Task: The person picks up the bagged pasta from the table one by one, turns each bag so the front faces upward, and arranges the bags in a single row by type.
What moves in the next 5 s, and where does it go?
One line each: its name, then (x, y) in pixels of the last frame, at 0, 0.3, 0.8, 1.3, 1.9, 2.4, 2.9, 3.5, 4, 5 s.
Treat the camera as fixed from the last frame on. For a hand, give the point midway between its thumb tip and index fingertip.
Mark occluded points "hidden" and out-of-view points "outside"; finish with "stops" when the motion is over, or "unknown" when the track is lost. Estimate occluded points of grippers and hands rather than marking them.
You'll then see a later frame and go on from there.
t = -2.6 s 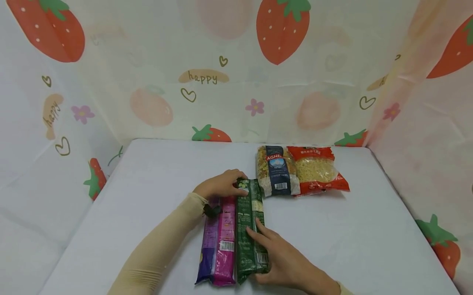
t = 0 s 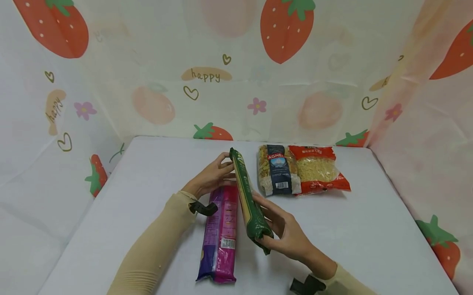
green Olivoila spaghetti bag: (249, 199) (248, 198) (245, 197) (249, 195) (250, 194) (247, 194) (241, 193) (229, 187) (219, 185) (201, 177)
left hand: (234, 160) (234, 159) (232, 156) (228, 155) (228, 160) (226, 159) (221, 156) (213, 153) (209, 154) (199, 148)
right hand: (251, 210) (249, 208) (248, 207) (253, 204) (258, 202) (255, 202) (249, 205) (236, 203) (225, 198) (206, 189)

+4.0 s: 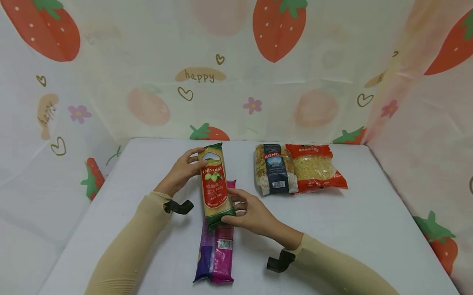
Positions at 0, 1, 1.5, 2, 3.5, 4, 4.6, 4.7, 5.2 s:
green Olivoila spaghetti bag: (215, 185) (197, 178) (188, 176) (184, 175) stops
left hand: (205, 154) (195, 149) (190, 148) (187, 147) (191, 157) (206, 167) (219, 186) stops
right hand: (222, 198) (203, 190) (194, 187) (188, 186) (188, 199) (198, 215) (212, 235) (213, 237) (214, 249)

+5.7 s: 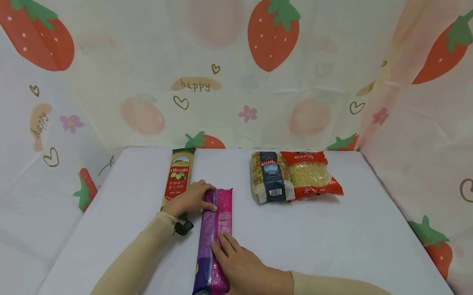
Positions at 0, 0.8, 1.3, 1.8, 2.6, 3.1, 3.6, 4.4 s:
purple and pink spaghetti bag: (214, 240) (215, 239) (216, 239) (220, 234) (223, 219) (223, 212) (223, 206) (230, 204)
left hand: (215, 196) (215, 197) (212, 197) (210, 190) (205, 172) (209, 173) (209, 169) (207, 169)
right hand: (210, 262) (211, 262) (213, 263) (223, 251) (228, 236) (228, 229) (228, 221) (237, 212)

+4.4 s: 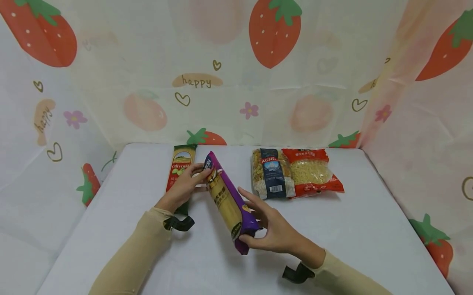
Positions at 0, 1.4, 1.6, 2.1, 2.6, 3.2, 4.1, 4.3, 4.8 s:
purple and pink spaghetti bag: (231, 201) (232, 196) (231, 197) (231, 199) (229, 202) (221, 194) (210, 184) (208, 182) (206, 182)
left hand: (208, 165) (207, 163) (207, 162) (209, 161) (211, 161) (211, 160) (206, 154) stops
right hand: (237, 208) (244, 204) (244, 206) (244, 209) (239, 213) (225, 206) (214, 192) (212, 190) (210, 189)

